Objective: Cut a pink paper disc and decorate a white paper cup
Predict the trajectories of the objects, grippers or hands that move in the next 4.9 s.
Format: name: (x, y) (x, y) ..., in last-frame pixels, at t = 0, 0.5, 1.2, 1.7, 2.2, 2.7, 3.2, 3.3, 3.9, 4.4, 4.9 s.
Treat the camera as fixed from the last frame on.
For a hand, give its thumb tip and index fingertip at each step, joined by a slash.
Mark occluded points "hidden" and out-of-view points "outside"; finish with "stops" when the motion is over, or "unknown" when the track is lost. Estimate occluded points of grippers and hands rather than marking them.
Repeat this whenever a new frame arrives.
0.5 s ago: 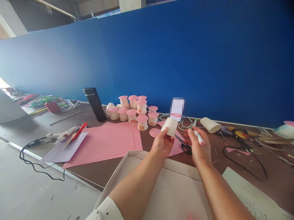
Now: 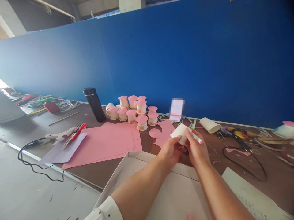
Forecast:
white paper cup: (181, 134) (180, 133) (173, 127) (175, 127) (188, 132) (176, 131) (175, 129) stops
white marker with pink end: (197, 138) (198, 139) (203, 141) (202, 140) (205, 139) (205, 137) (195, 140) (195, 140) stops
left hand: (180, 136)/(181, 134) (171, 131)/(175, 132) (170, 131)/(171, 129) (172, 130)/(173, 129) (178, 131)/(183, 135) (172, 131)/(173, 129) (175, 133)/(176, 131) (177, 134)/(178, 131) (180, 134)/(180, 131) (181, 134)/(182, 133) (182, 135)/(183, 134)
right hand: (187, 130)/(189, 128) (186, 130)/(187, 128) (195, 130)/(191, 128) (192, 129)/(195, 126) (195, 129)/(193, 126) (200, 130)/(201, 125) (186, 134)/(185, 131) (186, 134)/(185, 132) stops

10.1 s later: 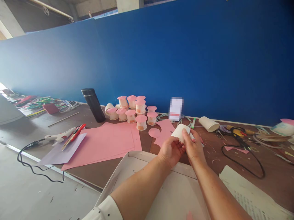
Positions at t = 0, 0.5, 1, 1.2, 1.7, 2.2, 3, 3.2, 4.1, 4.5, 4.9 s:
white marker with pink end: (192, 137) (192, 137) (205, 134) (207, 134) (205, 138) (204, 139) (199, 138) stops
left hand: (179, 139)/(181, 135) (179, 138)/(181, 135) (178, 137)/(178, 134) (178, 137)/(178, 134) (180, 137)/(180, 133) (180, 137)/(180, 135) (184, 137)/(184, 133) (184, 137)/(184, 133) (186, 137)/(187, 133) (182, 134)/(184, 133) (180, 134)/(182, 133)
right hand: (184, 131)/(185, 128) (184, 131)/(184, 129) (198, 128)/(201, 123) (200, 128)/(197, 122) (191, 129)/(193, 128) (188, 130)/(191, 129) (184, 133)/(185, 134) stops

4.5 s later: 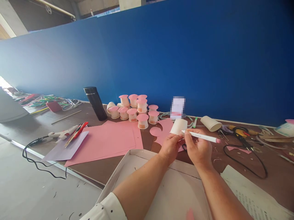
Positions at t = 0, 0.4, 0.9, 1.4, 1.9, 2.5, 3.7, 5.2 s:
left hand: (184, 133)/(186, 132) (182, 133)/(183, 132) (181, 133)/(183, 130) (181, 133)/(182, 131) (181, 133)/(183, 131) (180, 133)/(182, 131) (178, 133)/(179, 131) (175, 132)/(177, 129)

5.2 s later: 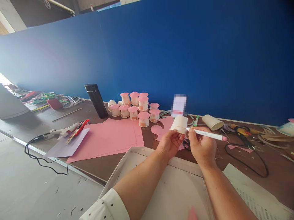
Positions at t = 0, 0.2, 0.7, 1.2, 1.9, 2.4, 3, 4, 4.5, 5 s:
white paper cup: (179, 124) (180, 124) (182, 126) (185, 129) (178, 125) (179, 125) (179, 125) (178, 124) (178, 124) (185, 126)
white marker with pink end: (207, 134) (207, 134) (205, 135) (204, 136) (202, 137) (201, 136) (201, 137) (200, 136) (199, 136) (207, 134)
left hand: (177, 130)/(178, 127) (177, 130)/(178, 127) (177, 131)/(177, 130) (187, 135)/(187, 132) (180, 130)/(181, 129) (182, 130)/(182, 129) (182, 130)/(182, 129) (180, 130)/(180, 128) (180, 130)/(180, 128) (187, 134)/(188, 131)

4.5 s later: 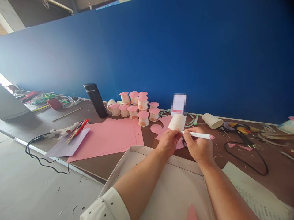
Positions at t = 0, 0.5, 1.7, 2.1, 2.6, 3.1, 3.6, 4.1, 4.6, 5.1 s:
white paper cup: (177, 122) (184, 125) (181, 125) (182, 125) (182, 125) (182, 125) (182, 125) (181, 125) (181, 125) (178, 124)
white marker with pink end: (198, 134) (206, 132) (203, 136) (201, 135) (200, 135) (199, 134) (200, 135) (200, 135) (199, 134) (207, 135)
left hand: (179, 128)/(179, 126) (186, 132)/(188, 129) (181, 130)/(181, 129) (184, 131)/(184, 130) (185, 131)/(186, 130) (185, 131)/(186, 130) (184, 131)/(185, 130) (183, 130)/(184, 129) (182, 130)/(183, 130) (175, 129)/(175, 127)
right hand: (185, 131)/(186, 133) (198, 124)/(200, 121) (191, 129)/(191, 128) (189, 130)/(190, 129) (188, 130)/(189, 129) (188, 130)/(189, 129) (188, 130)/(189, 129) (188, 130)/(189, 129) (188, 130)/(189, 130) (195, 127)/(195, 127)

